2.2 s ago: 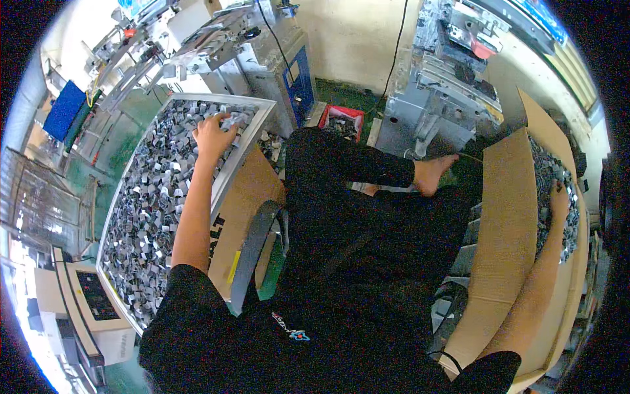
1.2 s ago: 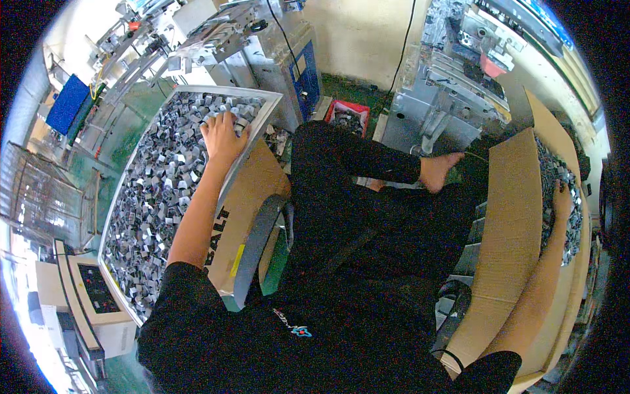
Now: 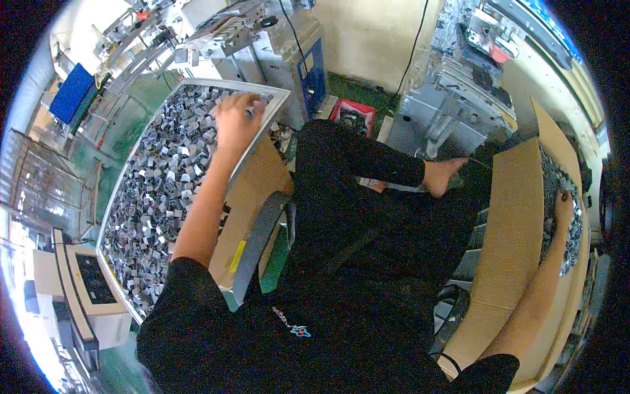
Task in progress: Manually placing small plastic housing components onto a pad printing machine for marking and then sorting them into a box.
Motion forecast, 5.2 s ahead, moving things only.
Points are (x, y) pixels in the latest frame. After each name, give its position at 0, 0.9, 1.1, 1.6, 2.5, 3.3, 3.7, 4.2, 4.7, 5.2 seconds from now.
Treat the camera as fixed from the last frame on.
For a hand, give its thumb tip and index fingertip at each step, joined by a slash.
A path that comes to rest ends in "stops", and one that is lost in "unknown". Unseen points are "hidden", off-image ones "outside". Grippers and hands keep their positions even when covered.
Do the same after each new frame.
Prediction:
small grey plastic housing: hidden hidden hidden hidden hidden hidden (492, 86) (489, 77) (482, 63) (482, 74)
small grey plastic housing: hidden hidden hidden (568, 183) (566, 177) (565, 178) (569, 176) (546, 138) (496, 80) (494, 86)
left hand: (263, 107)/(255, 97) (408, 147)/(410, 140) (477, 95)/(475, 80) (485, 68)/(482, 67) (471, 62)/(473, 57) (472, 65)/(475, 63) (476, 72)/(484, 72) (495, 86)/(483, 69) (488, 61)/(474, 61) (490, 80)/(476, 69)
right hand: (559, 189)/(564, 189) (579, 193)/(581, 190) (574, 185)/(580, 185) (563, 170)/(572, 173) (563, 169)/(566, 170) (562, 171)/(567, 169) (568, 171)/(572, 168) (549, 144)/(550, 136) (496, 85)/(497, 80) (496, 83)/(498, 86)

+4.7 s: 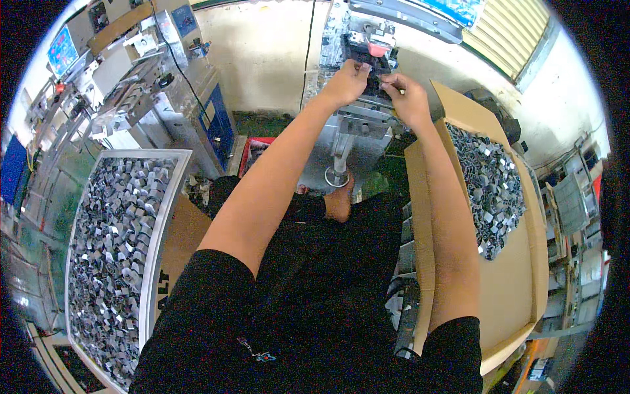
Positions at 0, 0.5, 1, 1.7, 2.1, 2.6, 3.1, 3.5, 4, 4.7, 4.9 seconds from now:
small grey plastic housing: (365, 67) (362, 80) (180, 172) (131, 208) (130, 209) hidden hidden hidden hidden hidden hidden
small grey plastic housing: (382, 79) (380, 86) hidden hidden hidden hidden (379, 87) (376, 79) (367, 67) (341, 116) (234, 142)
small grey plastic housing: hidden hidden hidden hidden hidden hidden (492, 147) (462, 103) (384, 82) (381, 84) hidden
left hand: (369, 63)/(358, 67) (369, 85)/(355, 77) (186, 176)/(175, 167) (139, 207)/(128, 203) (139, 211)/(127, 205) (165, 152)/(165, 148) (368, 83)/(364, 71) (385, 88)/(374, 70) (373, 66)/(357, 64) (347, 126)/(335, 116) (240, 143)/(232, 134)
right hand: (383, 84)/(383, 79) (381, 83)/(386, 84) (374, 109)/(388, 90) (438, 86)/(437, 80) (472, 142)/(475, 137) (500, 153)/(504, 148) (489, 146)/(495, 145) (467, 99)/(463, 94) (382, 85)/(384, 79) (379, 85)/(385, 83) (375, 100)/(381, 80)

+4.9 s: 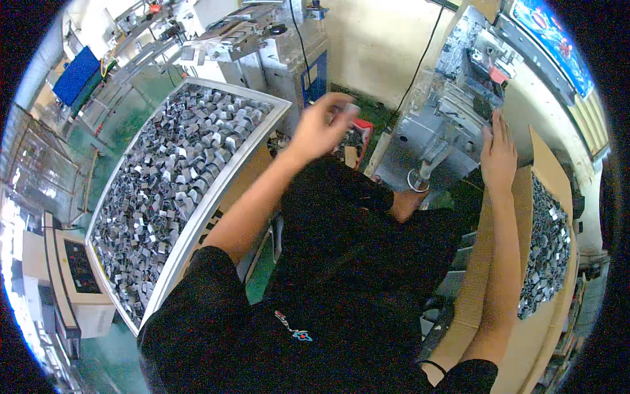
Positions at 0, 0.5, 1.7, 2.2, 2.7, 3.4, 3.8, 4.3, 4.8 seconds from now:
small grey plastic housing: (350, 110) (224, 113) hidden hidden hidden hidden hidden hidden hidden
small grey plastic housing: hidden hidden hidden (495, 117) (492, 110) (488, 90) (488, 90) (470, 75) (265, 71)
small grey plastic housing: hidden hidden hidden hidden (559, 196) (493, 110) (496, 115) (493, 116) hidden
left hand: (356, 114)/(349, 102) (228, 114)/(217, 109) (237, 110)/(231, 103) (432, 86)/(427, 77) (492, 122)/(485, 105) (490, 87)/(476, 88) (491, 87)/(478, 89) (473, 76)/(464, 78) (263, 70)/(258, 68)
right hand: (486, 127)/(496, 111) (504, 150)/(505, 137) (547, 227)/(552, 225) (542, 220)/(548, 224) (557, 193)/(562, 192) (495, 115)/(497, 109) (497, 117)/(499, 111) (490, 118)/(497, 115) (478, 132)/(498, 120)

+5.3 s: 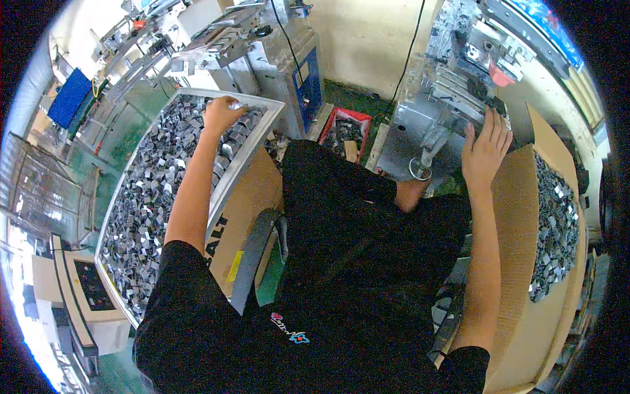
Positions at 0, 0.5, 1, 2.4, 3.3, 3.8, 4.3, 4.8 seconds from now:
small grey plastic housing: hidden hidden hidden (487, 92) (479, 70) (478, 69) (470, 59) (465, 59)
small grey plastic housing: hidden hidden hidden (552, 196) (511, 104) (490, 90) (476, 85) hidden
left hand: (247, 108)/(234, 101) (248, 111)/(236, 105) (262, 67)/(258, 66) (484, 81)/(481, 77) (488, 75)/(475, 68) (486, 68)/(472, 67) (476, 58)/(462, 54) (472, 55)/(464, 58)
right hand: (471, 122)/(490, 108) (472, 122)/(490, 107) (552, 140)/(556, 140) (550, 196)/(554, 193) (516, 107)/(518, 103) (489, 94)/(490, 91) (469, 90)/(482, 89) (544, 142)/(544, 139)

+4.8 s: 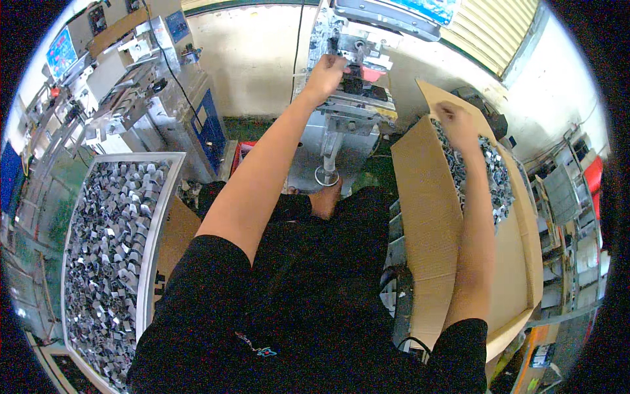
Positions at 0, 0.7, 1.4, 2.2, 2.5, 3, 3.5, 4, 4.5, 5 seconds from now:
small grey plastic housing: (342, 62) (312, 114) (149, 155) (146, 169) (149, 167) hidden hidden hidden hidden hidden
small grey plastic housing: hidden hidden hidden hidden hidden hidden hidden (367, 89) (367, 82) (353, 72)
small grey plastic housing: hidden hidden hidden hidden hidden hidden hidden (458, 129) (445, 127) (415, 106)
left hand: (346, 57)/(341, 61) (312, 124)/(301, 104) (153, 155)/(143, 150) (150, 171)/(141, 167) (154, 169)/(145, 165) (153, 149)/(146, 148) (325, 90)/(317, 80) (370, 99)/(356, 79) (370, 92)/(359, 78) (359, 72)/(347, 72)
right hand: (437, 108)/(438, 106) (493, 167)/(498, 165) (505, 151)/(508, 155) (496, 146)/(501, 150) (499, 148)/(500, 150) (504, 150)/(508, 157) (493, 135)/(496, 135) (457, 128)/(461, 121) (445, 131)/(447, 120) (420, 115)/(420, 107)

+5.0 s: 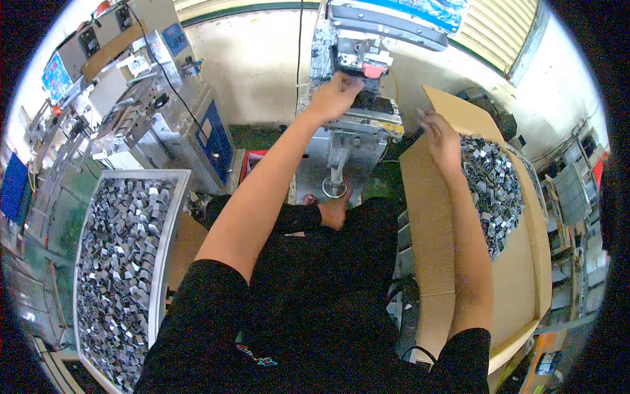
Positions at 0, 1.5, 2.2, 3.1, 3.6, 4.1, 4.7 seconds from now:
small grey plastic housing: (355, 83) (158, 173) (165, 181) hidden hidden hidden hidden
small grey plastic housing: (421, 116) hidden hidden hidden hidden (364, 99) (369, 93)
small grey plastic housing: hidden hidden hidden hidden hidden (481, 141) (443, 116)
left hand: (362, 83)/(349, 82) (162, 172)/(151, 169) (172, 184)/(161, 177) (250, 206)/(241, 196) (259, 200)/(253, 200) (311, 100)/(316, 86) (372, 102)/(357, 82)
right hand: (426, 125)/(427, 117) (363, 129)/(381, 109) (363, 132)/(381, 111) (470, 156)/(475, 153) (497, 154)/(506, 148) (480, 135)/(483, 140) (444, 114)/(444, 112)

